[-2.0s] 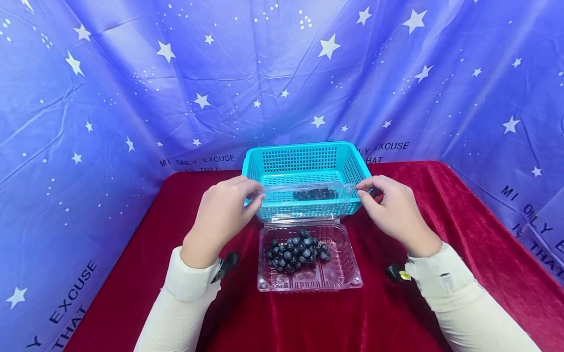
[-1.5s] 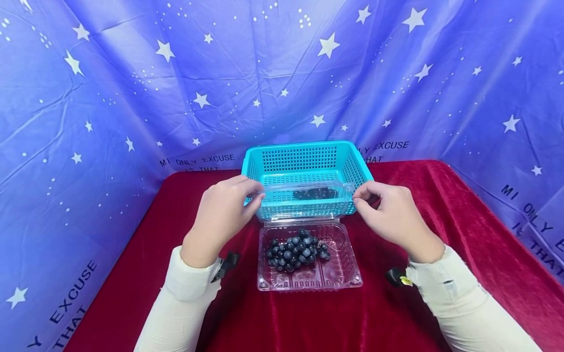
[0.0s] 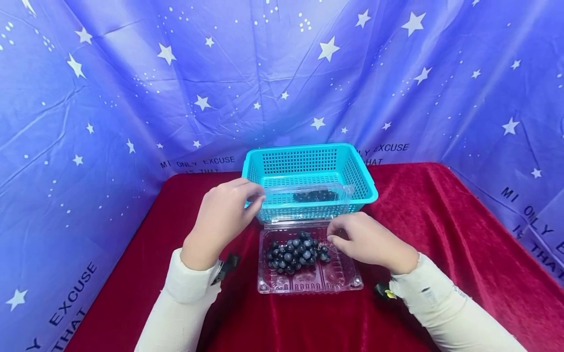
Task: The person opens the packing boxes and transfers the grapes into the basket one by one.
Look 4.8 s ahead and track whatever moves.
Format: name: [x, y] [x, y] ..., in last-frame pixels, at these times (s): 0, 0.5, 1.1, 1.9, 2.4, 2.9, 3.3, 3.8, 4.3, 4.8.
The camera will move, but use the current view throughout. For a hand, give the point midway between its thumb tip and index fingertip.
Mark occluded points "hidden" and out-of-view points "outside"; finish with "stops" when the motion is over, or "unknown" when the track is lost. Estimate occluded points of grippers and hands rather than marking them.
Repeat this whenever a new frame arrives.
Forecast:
right hand: [337, 241] [333, 248] [331, 250] [331, 252] [332, 251] [334, 252] stops

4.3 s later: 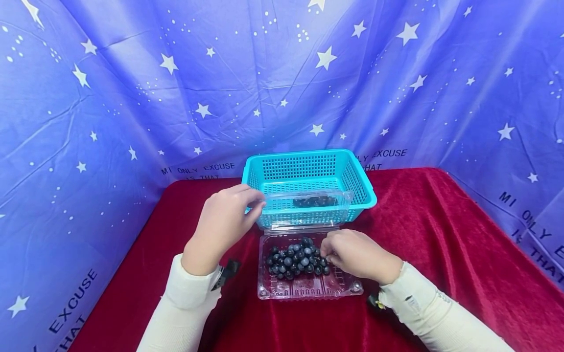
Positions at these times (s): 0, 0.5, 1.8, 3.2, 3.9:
right hand: [337, 258] [337, 256] [333, 250] [333, 245] [334, 242]

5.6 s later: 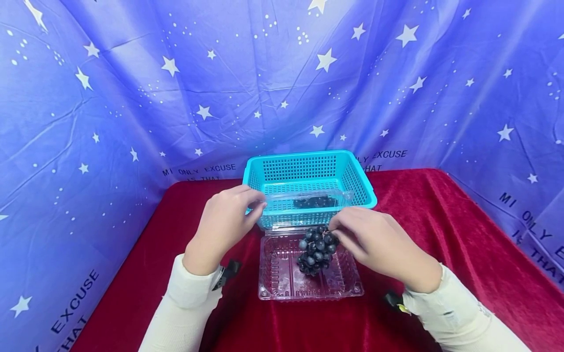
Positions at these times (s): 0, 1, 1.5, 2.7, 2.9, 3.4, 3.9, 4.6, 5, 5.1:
bunch of dark grapes: [317, 250] [331, 240] [339, 233] [356, 220] [363, 216] [374, 205] [379, 197] [382, 184] [378, 175] [375, 175]
right hand: [342, 233] [353, 223] [363, 217] [387, 202] [395, 197] [410, 187] [416, 178] [423, 166] [417, 156] [413, 155]

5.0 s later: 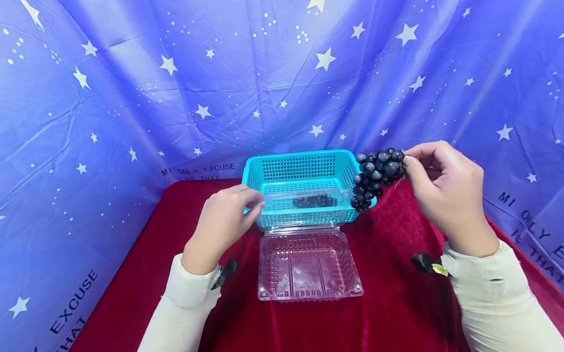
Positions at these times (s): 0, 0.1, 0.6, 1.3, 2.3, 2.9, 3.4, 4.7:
bunch of dark grapes: [377, 175] [374, 174] [364, 167] [344, 168] [327, 176] [322, 177] [318, 179] [327, 193]
right hand: [416, 156] [413, 155] [397, 146] [370, 151] [349, 164] [344, 166] [339, 167] [345, 184]

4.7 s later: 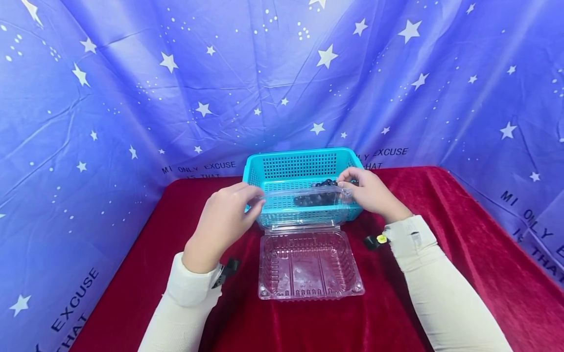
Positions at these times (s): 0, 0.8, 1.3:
right hand: [347, 183] [356, 189] unknown

